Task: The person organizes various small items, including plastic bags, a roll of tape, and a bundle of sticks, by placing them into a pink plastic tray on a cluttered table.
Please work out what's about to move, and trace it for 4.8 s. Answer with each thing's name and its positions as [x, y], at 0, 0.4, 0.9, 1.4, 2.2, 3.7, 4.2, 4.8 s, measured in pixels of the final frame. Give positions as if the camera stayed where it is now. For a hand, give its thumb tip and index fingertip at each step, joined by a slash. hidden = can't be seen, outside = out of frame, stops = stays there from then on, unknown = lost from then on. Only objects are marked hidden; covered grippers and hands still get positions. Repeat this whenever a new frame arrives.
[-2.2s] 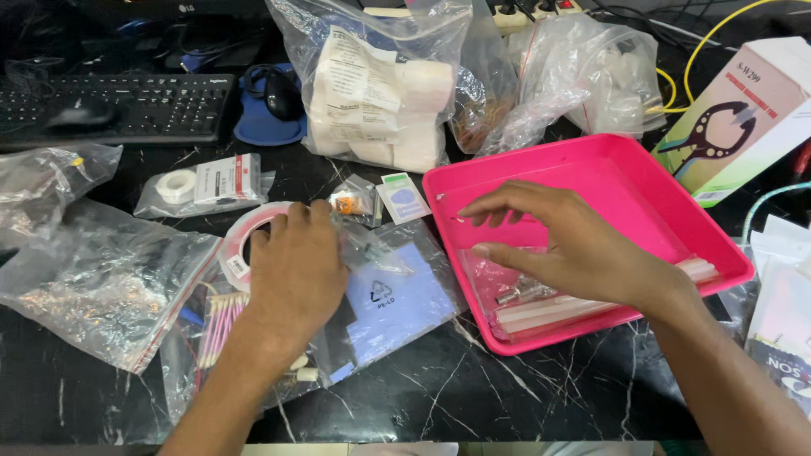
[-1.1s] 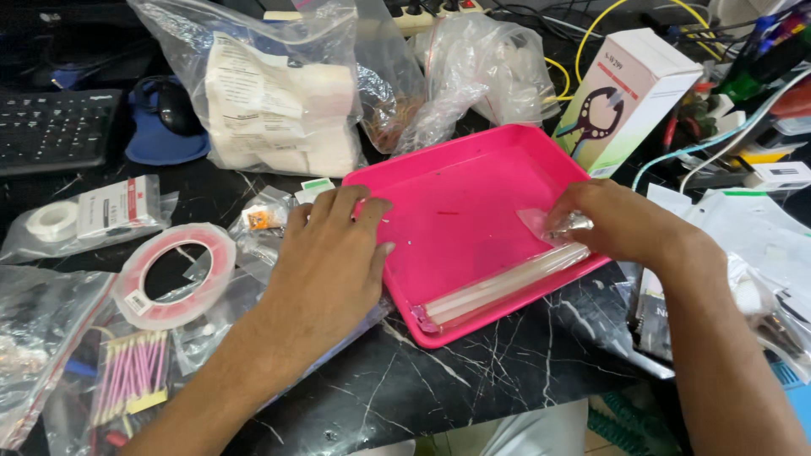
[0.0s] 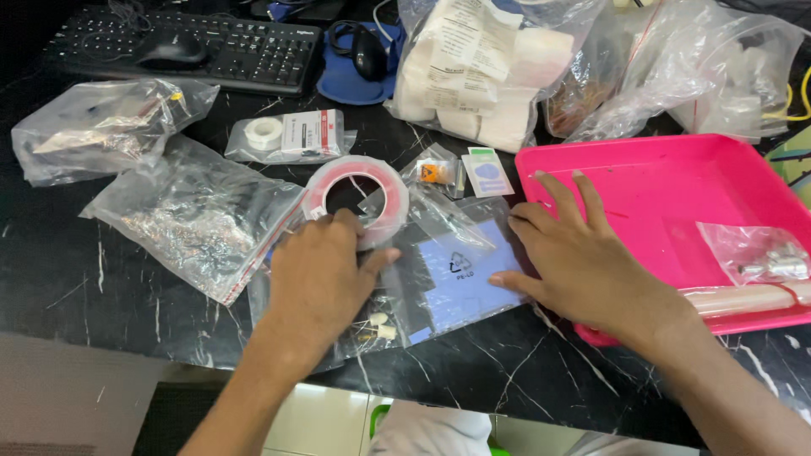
clear bag with blue sheet: [459, 271] [451, 281] [431, 265] [464, 234] [467, 309] [482, 314] stops
small white and green packet: [487, 171] [487, 171] [487, 171] [487, 171] [486, 168] [722, 202] [718, 209] [772, 205]
tiny clear bag with orange part: [433, 171] [433, 171] [433, 171] hidden hidden [451, 174] [479, 148] [788, 186]
left hand: [394, 257]/[356, 246] [441, 283]/[400, 268] [388, 249]/[377, 259] [418, 167]/[418, 179] [498, 181]/[460, 156] [453, 194]/[462, 148] [488, 165]/[472, 144] [737, 210]/[733, 145]
right hand: [492, 282]/[513, 221] [472, 281]/[506, 245] [482, 257]/[500, 242] [525, 254]/[529, 223] [510, 303]/[516, 262] [746, 208]/[735, 197] [734, 203]/[708, 170] [780, 179]/[792, 182]

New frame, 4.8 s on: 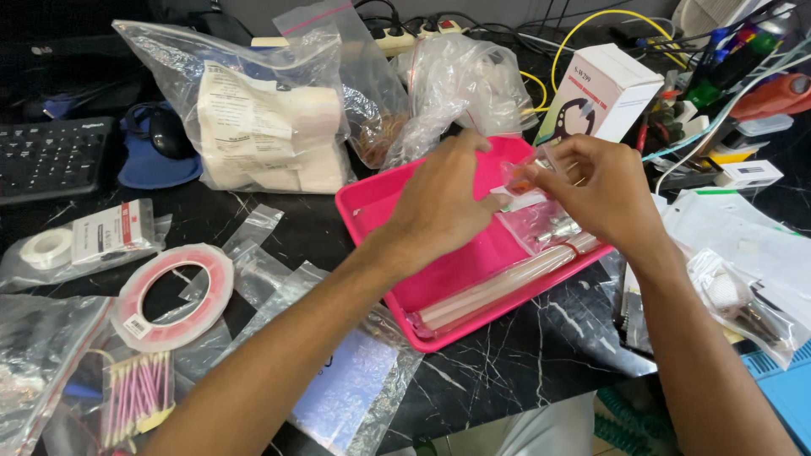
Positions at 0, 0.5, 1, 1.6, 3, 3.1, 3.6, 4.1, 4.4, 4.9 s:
tiny clear bag with orange part: [530, 175] [467, 204] [471, 218] [459, 211] [493, 173] stops
small clear bag with short black rod: [247, 236] [247, 236] [247, 236] [247, 236] [262, 186] [274, 180] [340, 187] [376, 186] [394, 189] [418, 193]
left hand: [504, 203]/[486, 152] [451, 223]/[439, 184] [472, 246]/[471, 198] [465, 235]/[451, 200] [266, 183]/[251, 169] [271, 164]/[260, 153] [327, 141]/[324, 130] [375, 174]/[367, 144] [401, 195]/[386, 146] [414, 203]/[416, 135]
right hand: [523, 171]/[534, 171] [482, 203]/[475, 192] [488, 196]/[480, 195] [471, 222]/[468, 196] [399, 209]/[396, 192] [386, 214]/[380, 186] [380, 216]/[371, 203] [409, 217]/[404, 203] [414, 218]/[403, 211] [427, 220]/[412, 211]

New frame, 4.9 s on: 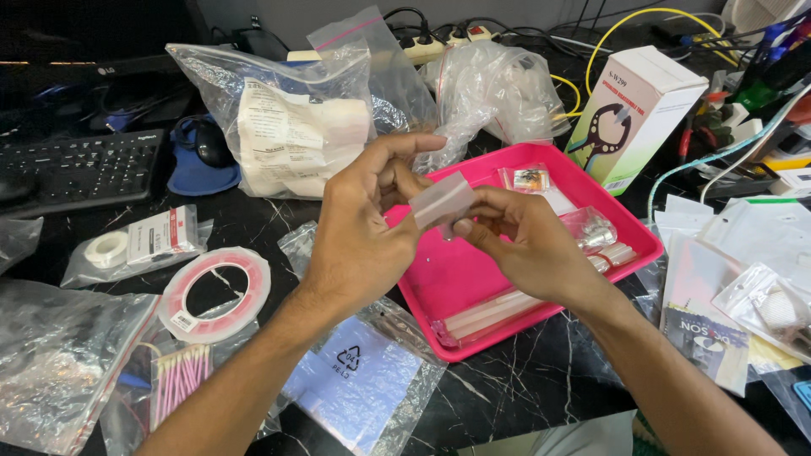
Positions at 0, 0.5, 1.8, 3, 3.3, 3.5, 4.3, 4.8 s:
small clear bag with short black rod: [442, 203] [510, 180] [532, 200] stops
long clear bag with thin tools: [302, 248] [302, 248] [302, 248] [315, 256] [286, 246] [275, 240] [290, 225] [304, 252]
left hand: [440, 210]/[442, 144] [484, 196]/[494, 183] [346, 211]/[349, 191] [296, 228]/[305, 234] [298, 174]/[292, 179] [304, 135]/[301, 140] [272, 153]/[261, 137] [254, 227]/[240, 201]
right hand: [454, 227]/[439, 218] [530, 179]/[539, 151] [457, 234]/[438, 217] [350, 269]/[349, 258] [331, 220]/[329, 215] [345, 195]/[352, 193] [383, 258]/[373, 233] [335, 293]/[330, 272]

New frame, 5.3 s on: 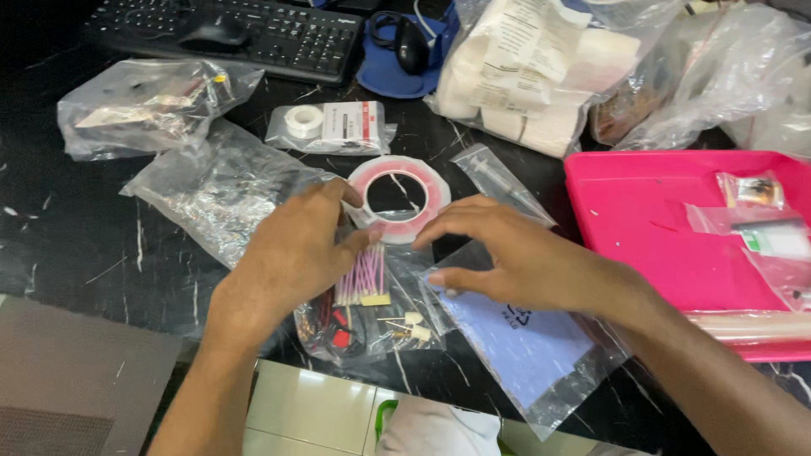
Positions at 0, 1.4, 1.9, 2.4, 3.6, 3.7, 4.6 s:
packet of pink cotton swabs: [362, 275] [367, 245] [412, 194] [661, 128] outside outside [782, 282]
clear bag with black and red cables: [332, 304] [352, 265] [374, 227] [606, 144] [787, 233] [796, 238] [789, 226]
left hand: [374, 233]/[355, 207] [367, 289]/[313, 231] [394, 306]/[350, 214] [592, 246]/[580, 140] [705, 264]/[702, 220] [708, 265]/[710, 232] [755, 306]/[752, 282]
right hand: [429, 284]/[414, 253] [371, 273]/[372, 218] [413, 223]/[404, 221] [640, 173]/[602, 166] outside outside [779, 275]/[760, 254]

